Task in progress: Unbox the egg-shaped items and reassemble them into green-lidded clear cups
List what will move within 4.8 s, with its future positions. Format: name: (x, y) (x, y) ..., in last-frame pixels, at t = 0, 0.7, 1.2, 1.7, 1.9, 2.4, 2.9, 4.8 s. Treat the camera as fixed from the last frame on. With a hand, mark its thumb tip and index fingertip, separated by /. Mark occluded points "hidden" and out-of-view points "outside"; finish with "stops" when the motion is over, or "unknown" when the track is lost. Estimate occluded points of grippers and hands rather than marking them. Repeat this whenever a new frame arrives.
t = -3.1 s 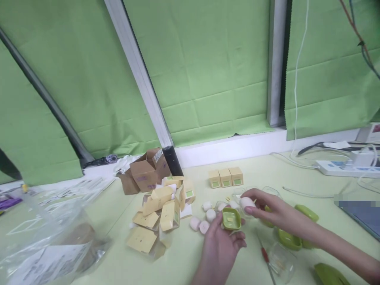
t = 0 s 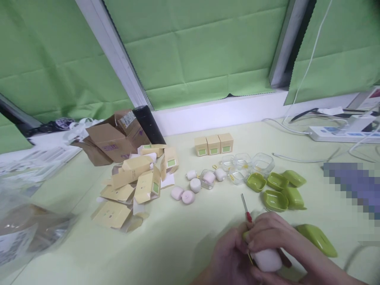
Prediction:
green lid: hidden (244, 248) (244, 244) (334, 182) (353, 170) (281, 193) (261, 235) (257, 250)
pink egg-shaped item: (267, 259) (261, 250) (257, 240) (306, 178) (321, 167) (264, 200) hidden hidden
clear plastic cup: (264, 224) (264, 224) (264, 224) (264, 224) (268, 217) (224, 215) hidden hidden
small tan box with green label: (170, 160) (170, 160) (170, 160) (170, 160) (170, 160) (170, 160) (170, 160) (212, 173)
right hand: (257, 268)/(252, 258) (251, 260)/(243, 249) (256, 260)/(241, 224) (304, 191)/(297, 175) (323, 171)/(309, 156) (270, 198)/(259, 180) (250, 248)/(238, 218) (251, 228)/(241, 206)

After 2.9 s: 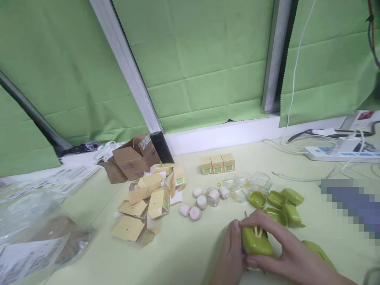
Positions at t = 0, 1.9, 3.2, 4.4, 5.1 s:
green lid: (256, 241) (252, 250) (252, 250) (267, 212) (254, 245)
small tan box with green label: (178, 177) (217, 189) (241, 212) (260, 251) (259, 251)
right hand: (251, 257)/(240, 229) (253, 241)/(241, 218) (271, 233)/(257, 222) (267, 227)/(263, 200) (261, 249)/(255, 231)

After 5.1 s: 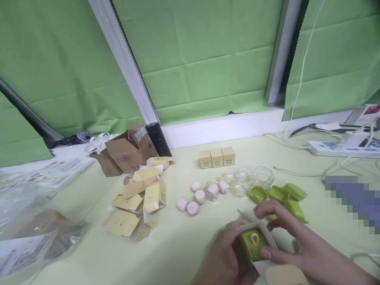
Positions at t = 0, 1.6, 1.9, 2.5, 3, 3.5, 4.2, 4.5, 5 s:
small tan box with green label: (261, 252) (192, 164) (196, 164) stops
green lid: hidden (271, 212) (268, 217) (261, 227) (260, 224) (259, 226) (246, 220) (243, 212) (257, 221)
small yellow loop: hidden hidden hidden hidden hidden (273, 198) (265, 215) (258, 221) (258, 225)
left hand: (259, 273)/(249, 227) (197, 170)/(193, 157) (202, 191)/(199, 185) (223, 174)/(218, 171) (225, 172)/(224, 171) (270, 222)/(261, 202) (246, 222)/(241, 203) (240, 214)/(243, 211) (257, 230)/(259, 223)

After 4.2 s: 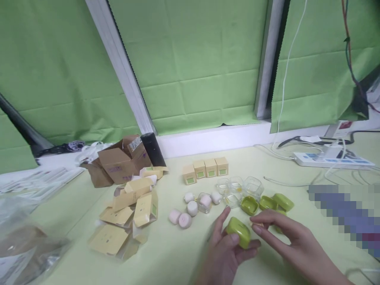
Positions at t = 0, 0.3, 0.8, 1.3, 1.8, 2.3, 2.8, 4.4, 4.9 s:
green lid: (238, 232) (235, 224) (248, 232) (251, 236) (247, 244) (261, 231) (254, 227) hidden hidden
small yellow loop: (254, 226) (248, 232) (248, 236) (249, 240) (250, 244) (248, 228) (244, 223) hidden hidden
white egg-shaped item: (216, 197) (216, 197) (216, 197) (216, 197) (216, 197) (216, 197) hidden (253, 246) (257, 258)
left hand: (236, 233)/(232, 214) (230, 225)/(234, 222) (247, 241)/(249, 234) (250, 245)/(248, 241) (249, 246)/(240, 244) (236, 232)/(233, 226) (218, 203)/(222, 198) unknown
right hand: (255, 228)/(251, 224) (256, 239)/(253, 234) (254, 235)/(252, 240) (254, 235)/(256, 246) (260, 270)/(243, 222) (267, 241)/(256, 213) (257, 238)/(252, 214) (259, 257)/(246, 234) (259, 277)/(249, 252)

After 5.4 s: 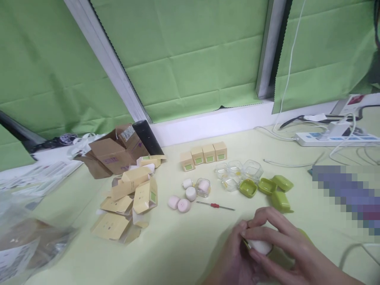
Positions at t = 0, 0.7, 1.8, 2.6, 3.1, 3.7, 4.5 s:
green lid: hidden (249, 241) (252, 245) (290, 217) (285, 199) (261, 220) (260, 247)
white egg-shaped item: (260, 245) (267, 256) (267, 261) (277, 218) (278, 206) hidden hidden
clear plastic cup: (230, 184) (230, 184) (230, 184) (230, 184) (234, 189) (252, 237) (248, 250)
right hand: (256, 248)/(245, 242) (261, 262)/(250, 252) (262, 271)/(252, 261) (268, 225)/(257, 203) (274, 204)/(261, 182) (266, 230)/(251, 204) (267, 263)/(241, 232)

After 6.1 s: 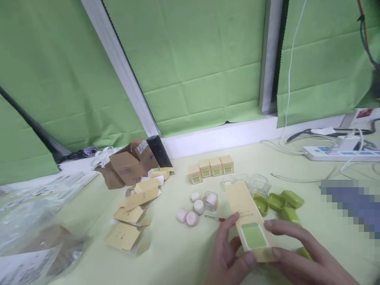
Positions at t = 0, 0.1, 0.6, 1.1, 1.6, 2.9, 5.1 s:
green lid: hidden hidden hidden (282, 208) (275, 231) hidden hidden
small yellow loop: hidden hidden hidden (291, 204) (280, 220) hidden hidden
clear plastic cup: hidden hidden hidden (265, 202) (261, 238) hidden hidden
small tan box with green label: (251, 227) (249, 225) (251, 238) (263, 254) (274, 268) (274, 256) (196, 178)
left hand: (249, 258)/(236, 216) (246, 254)/(236, 214) (238, 241)/(218, 210) unknown

